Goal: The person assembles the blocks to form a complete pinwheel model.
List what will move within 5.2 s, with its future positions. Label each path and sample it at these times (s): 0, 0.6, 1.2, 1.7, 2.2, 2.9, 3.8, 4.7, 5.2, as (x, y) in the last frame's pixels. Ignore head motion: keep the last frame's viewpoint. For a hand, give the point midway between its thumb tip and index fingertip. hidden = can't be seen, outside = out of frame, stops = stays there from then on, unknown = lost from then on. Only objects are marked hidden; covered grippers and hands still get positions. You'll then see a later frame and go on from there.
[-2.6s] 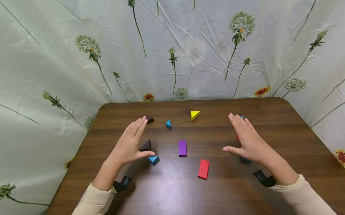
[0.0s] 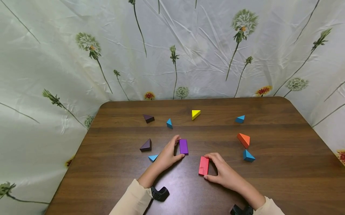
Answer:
purple rectangular block: (184, 147) (190, 144) (190, 144) (193, 144) stops
red rectangular block: (204, 166) (200, 162) (197, 163) stops
left hand: (180, 145) (187, 144) stops
right hand: (203, 168) (199, 163) (197, 162) (195, 162) (194, 161) (194, 160) (195, 160) (206, 150) (235, 149)

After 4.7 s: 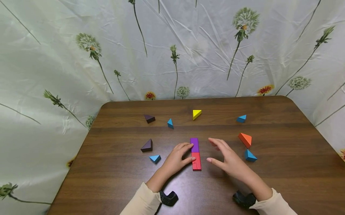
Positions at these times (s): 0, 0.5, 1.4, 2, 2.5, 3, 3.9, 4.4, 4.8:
blue triangular block: (250, 156) (250, 156) (250, 155) (248, 152) (241, 141) (227, 132) (205, 128) (201, 130) (201, 131)
right hand: (207, 150) (237, 149) (247, 154) (246, 152) (239, 142) (225, 132) (202, 129) (197, 130) (197, 131)

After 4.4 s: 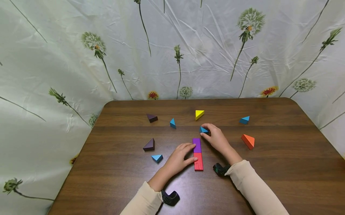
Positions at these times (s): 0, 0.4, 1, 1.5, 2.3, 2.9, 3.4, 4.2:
blue triangular block: (204, 131) (203, 131) (200, 131) (197, 133) stops
right hand: (200, 130) (200, 131) (199, 131) (195, 132) (194, 135) (197, 130) (215, 130) (249, 138)

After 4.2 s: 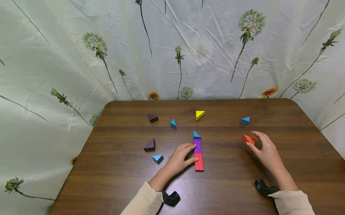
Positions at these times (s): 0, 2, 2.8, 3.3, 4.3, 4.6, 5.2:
orange triangular block: (249, 140) (218, 126) (206, 133) (204, 133) (201, 133) stops
right hand: (249, 138) (218, 126) (206, 132) (205, 131) (200, 132) (200, 133) (205, 126)

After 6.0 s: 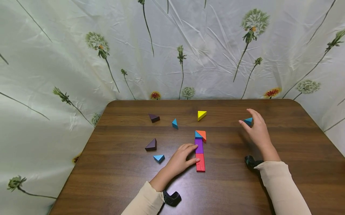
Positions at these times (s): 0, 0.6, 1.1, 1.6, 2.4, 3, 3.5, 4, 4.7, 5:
blue triangular block: (249, 121) (248, 121) (247, 122) (243, 120) (221, 118) (207, 122) (204, 126) (204, 126) (200, 128) (200, 128)
right hand: (243, 115) (247, 117) (248, 120) (244, 119) (222, 117) (206, 122) (203, 125) (205, 123) (200, 126) (200, 127)

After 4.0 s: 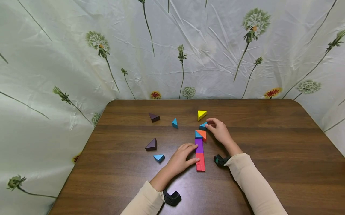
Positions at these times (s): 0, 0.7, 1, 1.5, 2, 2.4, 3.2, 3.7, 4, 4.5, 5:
yellow triangular block: (202, 115) (202, 115) (202, 115) (202, 115) (202, 115) (201, 114) (201, 113) (198, 118) (199, 120) (198, 121) (197, 122)
right hand: (205, 123) (201, 126) (200, 126) (202, 122) (202, 113) (199, 113) (199, 114) (197, 118) stops

